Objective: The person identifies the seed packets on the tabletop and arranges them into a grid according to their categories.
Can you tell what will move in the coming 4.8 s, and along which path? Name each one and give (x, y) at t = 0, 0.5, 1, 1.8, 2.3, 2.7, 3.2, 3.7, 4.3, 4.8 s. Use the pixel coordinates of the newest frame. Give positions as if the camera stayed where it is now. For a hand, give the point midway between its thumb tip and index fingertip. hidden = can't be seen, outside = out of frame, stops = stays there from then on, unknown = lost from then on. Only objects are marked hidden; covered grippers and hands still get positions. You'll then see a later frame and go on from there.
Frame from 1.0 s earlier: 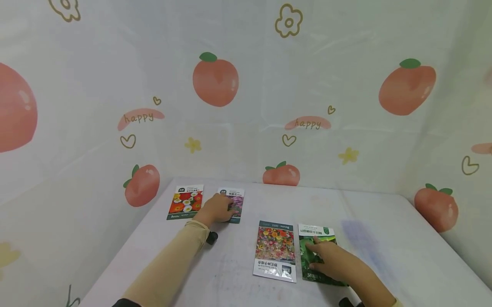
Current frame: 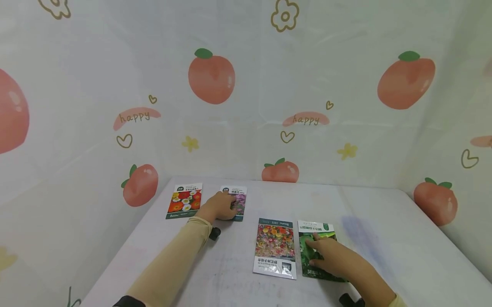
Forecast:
purple flower seed packet: (231, 203) (235, 203) (240, 202) (246, 202) (249, 201) (252, 201) (256, 201) (260, 202) (265, 202) (269, 202)
left hand: (234, 208) (238, 208) (242, 206) (249, 207) (252, 206) (255, 206) (259, 206) (263, 207) (267, 208) (272, 209)

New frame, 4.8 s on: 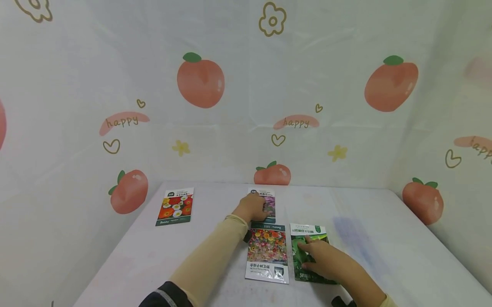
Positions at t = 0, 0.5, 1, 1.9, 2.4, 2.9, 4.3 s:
purple flower seed packet: (261, 206) (266, 205) (271, 205) (281, 206) (284, 205) (284, 205) (298, 205)
left hand: (264, 213) (269, 212) (275, 210) (285, 208) (283, 213) (281, 215) (297, 215)

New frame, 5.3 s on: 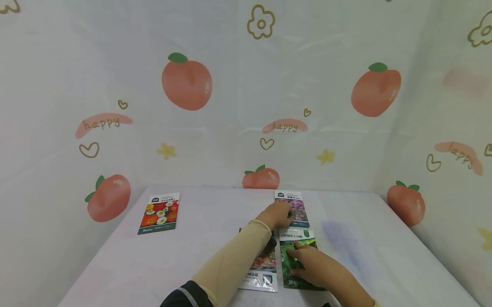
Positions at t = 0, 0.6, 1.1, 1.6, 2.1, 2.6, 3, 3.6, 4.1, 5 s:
left hand: (289, 222) (292, 219) (295, 218) (271, 214) (234, 215) (216, 216) (209, 212) (185, 204) (163, 208) (162, 219)

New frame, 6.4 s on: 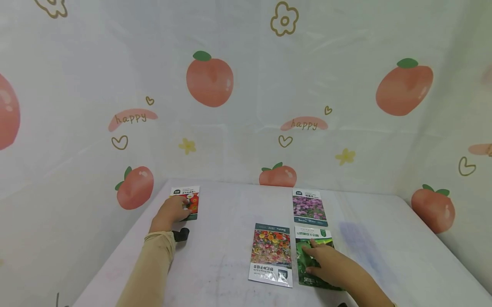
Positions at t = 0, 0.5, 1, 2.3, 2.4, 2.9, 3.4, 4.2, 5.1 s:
red and orange flower seed packet: (181, 204) (184, 203) (185, 204) (195, 203) (196, 202) (197, 203) (199, 203) (203, 203) (207, 203)
left hand: (185, 210) (187, 210) (189, 209) (200, 209) (200, 210) (202, 210) (203, 210) (207, 210) (212, 212)

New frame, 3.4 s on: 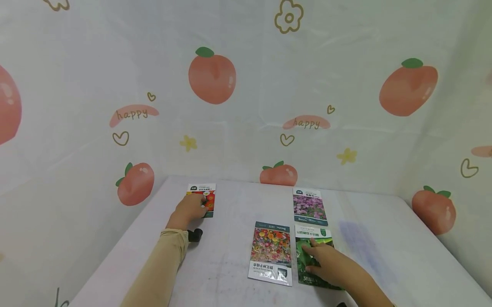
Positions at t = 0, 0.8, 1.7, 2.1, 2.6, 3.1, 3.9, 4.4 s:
red and orange flower seed packet: (200, 200) (203, 200) (207, 200) (209, 200) (213, 201) (215, 201) (216, 200) (221, 200)
left hand: (203, 208) (207, 208) (212, 209) (214, 209) (217, 209) (219, 210) (220, 209) (224, 209)

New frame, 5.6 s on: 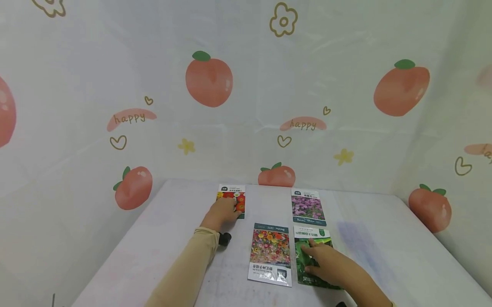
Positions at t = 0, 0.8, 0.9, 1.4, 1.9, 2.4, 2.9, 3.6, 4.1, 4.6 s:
red and orange flower seed packet: (231, 202) (241, 202) (242, 202) (247, 203) (253, 202) (258, 203) (264, 203) (271, 204) stops
left hand: (236, 212) (246, 213) (247, 213) (252, 214) (258, 214) (264, 214) (269, 214) (276, 215) stops

